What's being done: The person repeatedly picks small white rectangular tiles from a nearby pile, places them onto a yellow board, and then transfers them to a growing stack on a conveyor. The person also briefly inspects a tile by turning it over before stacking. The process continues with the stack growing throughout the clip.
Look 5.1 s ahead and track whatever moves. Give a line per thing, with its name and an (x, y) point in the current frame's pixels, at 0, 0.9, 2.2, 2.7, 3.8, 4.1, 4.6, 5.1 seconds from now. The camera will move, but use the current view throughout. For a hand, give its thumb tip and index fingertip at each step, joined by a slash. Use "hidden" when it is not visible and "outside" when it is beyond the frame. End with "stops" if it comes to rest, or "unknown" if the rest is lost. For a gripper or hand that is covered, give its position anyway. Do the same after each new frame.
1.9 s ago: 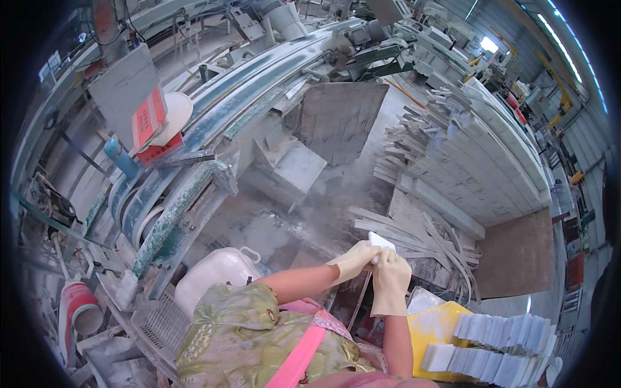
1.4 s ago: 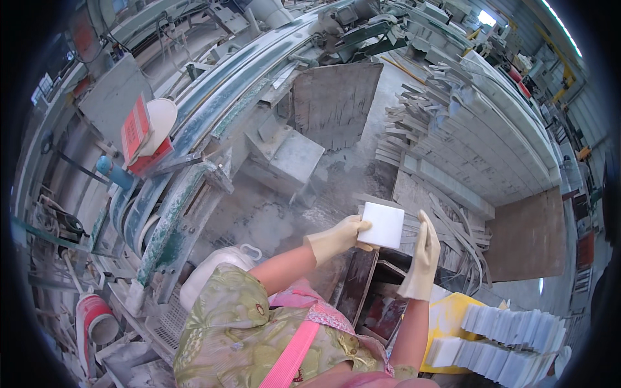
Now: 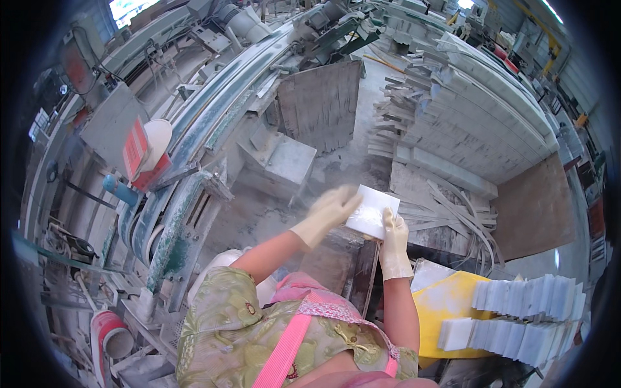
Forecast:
white square tile: (373, 212) (362, 214) (275, 209) (269, 217) (308, 196) (343, 200) (412, 307) (406, 345)
left hand: (359, 202)/(359, 193) (343, 156)/(341, 155) (249, 213)/(260, 214) (243, 224)/(252, 222) (293, 197)/(304, 198) (328, 198)/(337, 197) (418, 299)/(414, 304) (401, 344)/(403, 332)
right hand: (386, 208)/(376, 209) (380, 214)/(368, 215) (285, 201)/(281, 223) (280, 207)/(278, 229) (385, 212)/(365, 219) (394, 220)/(376, 220) (417, 318)/(413, 308) (403, 357)/(403, 347)

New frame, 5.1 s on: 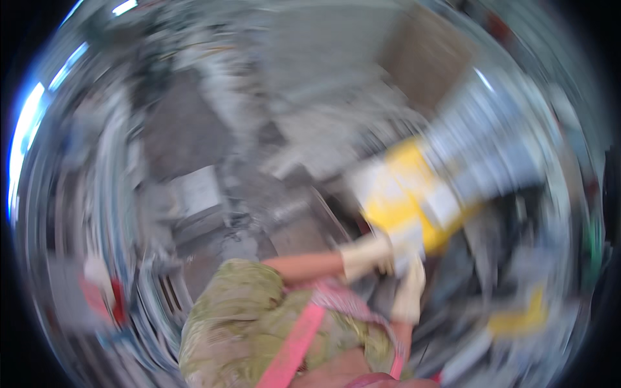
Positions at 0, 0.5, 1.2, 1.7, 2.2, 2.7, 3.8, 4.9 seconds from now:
white square tile: (406, 247) (396, 208) (391, 205) (396, 202) (410, 204) (410, 201) hidden hidden
white square tile: hidden (451, 371) (463, 355) (470, 348) (470, 303) (410, 215) (397, 194) (393, 188)
left hand: (399, 251)/(394, 240) (400, 214)/(393, 204) (395, 210)/(389, 199) (394, 219)/(388, 199) (413, 217)/(410, 203) (424, 208)/(401, 205) (407, 193)/(396, 181) (403, 185)/(392, 171)
right hand: (412, 260)/(406, 251) (434, 371)/(445, 368) (450, 363)/(465, 359) (454, 353)/(474, 344) (477, 308)/(471, 302) (397, 207)/(413, 202) (429, 346)/(428, 349) (427, 346)/(425, 345)

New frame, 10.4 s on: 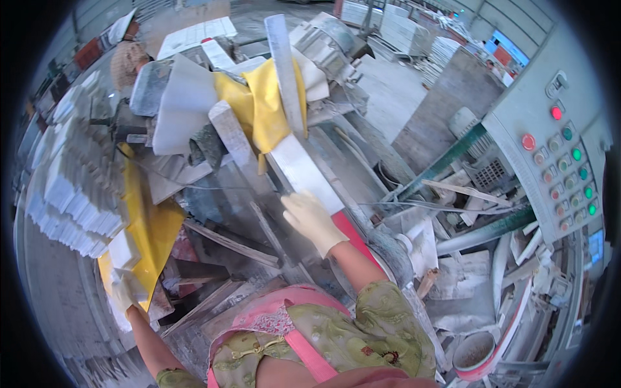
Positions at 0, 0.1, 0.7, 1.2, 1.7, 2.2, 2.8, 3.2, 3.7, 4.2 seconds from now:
white square tile: (132, 285) (134, 286) (134, 285) (133, 284) (134, 284) (133, 284) (124, 270) (127, 271) hidden hidden
white square tiles: (323, 198) (319, 197) (322, 199) (322, 208) (318, 193) (306, 178) (228, 204) (136, 270) (136, 283) (134, 287)
left hand: (123, 274)/(122, 277) (123, 275)/(121, 278) (123, 274)/(121, 274) (123, 272)/(121, 275) (125, 274)/(121, 276) (124, 273)/(120, 278) (134, 268)/(134, 272) (124, 269)/(133, 278) (131, 275)/(123, 280) (127, 282)/(117, 286)
right hand: (289, 215)/(292, 206) (303, 207)/(306, 190) (317, 211)/(323, 191) (332, 235)/(325, 208) (324, 202)/(320, 186) (311, 199)/(305, 172) (225, 198)/(223, 190) (130, 279)/(134, 265) (171, 251)/(171, 240) (275, 159)/(294, 143)

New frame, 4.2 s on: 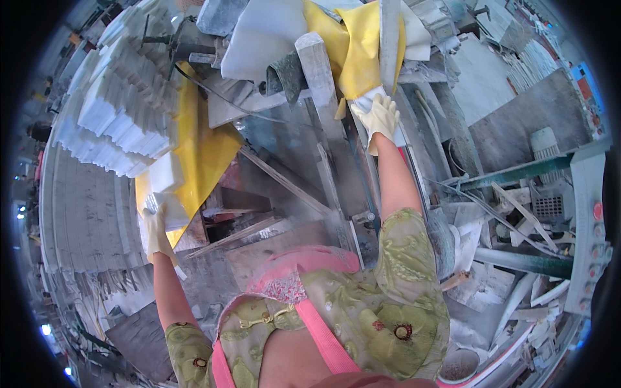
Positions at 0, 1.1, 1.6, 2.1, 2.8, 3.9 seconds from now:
grey-veined white tiles: (372, 114) (393, 171) (389, 154) (384, 150) (178, 211) (171, 223)
left hand: (162, 204)/(151, 206) (163, 196)/(151, 198) (162, 195)/(151, 198) (165, 199)/(157, 201) (173, 203)/(167, 207) (175, 208)/(163, 213)
right hand: (356, 107)/(380, 96) (394, 204)/(396, 170) (392, 171)/(398, 146) (386, 157)/(386, 130) (199, 184)/(203, 188) (205, 206)/(206, 188)

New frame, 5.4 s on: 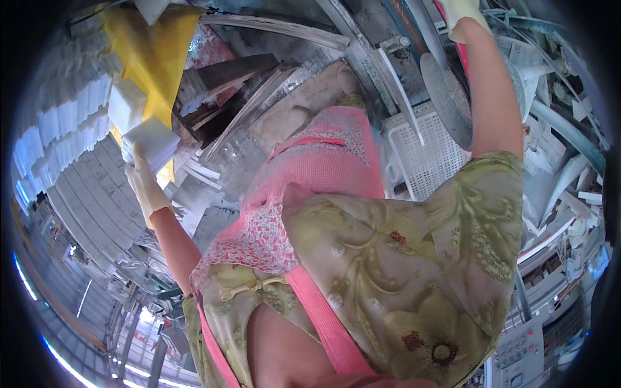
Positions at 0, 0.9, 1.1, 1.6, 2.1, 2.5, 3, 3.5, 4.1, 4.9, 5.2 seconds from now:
grey-veined white tiles: (152, 144) (159, 137) (158, 132) (145, 131) hidden hidden hidden hidden hidden hidden hidden
white square tile: hidden outside outside (137, 157) (137, 166) (137, 173) (138, 181) (103, 171) (94, 134) (102, 121) (98, 132)
left hand: (136, 143)/(140, 152) (144, 133)/(137, 148) (148, 125)/(144, 146) (145, 125)/(145, 144) (148, 118)/(144, 130) (161, 112)/(150, 121) (143, 155)/(155, 139) (116, 147)/(136, 125) (99, 115)/(121, 99) (112, 101)/(125, 85) (105, 109)/(108, 98)
right hand: outside outside outside (164, 140)/(159, 112) (185, 135)/(164, 115) (187, 107)/(177, 94) (165, 126)/(169, 121) (126, 142)/(119, 123) (103, 100)/(115, 80) (107, 103)/(126, 79) (91, 116)/(110, 89)

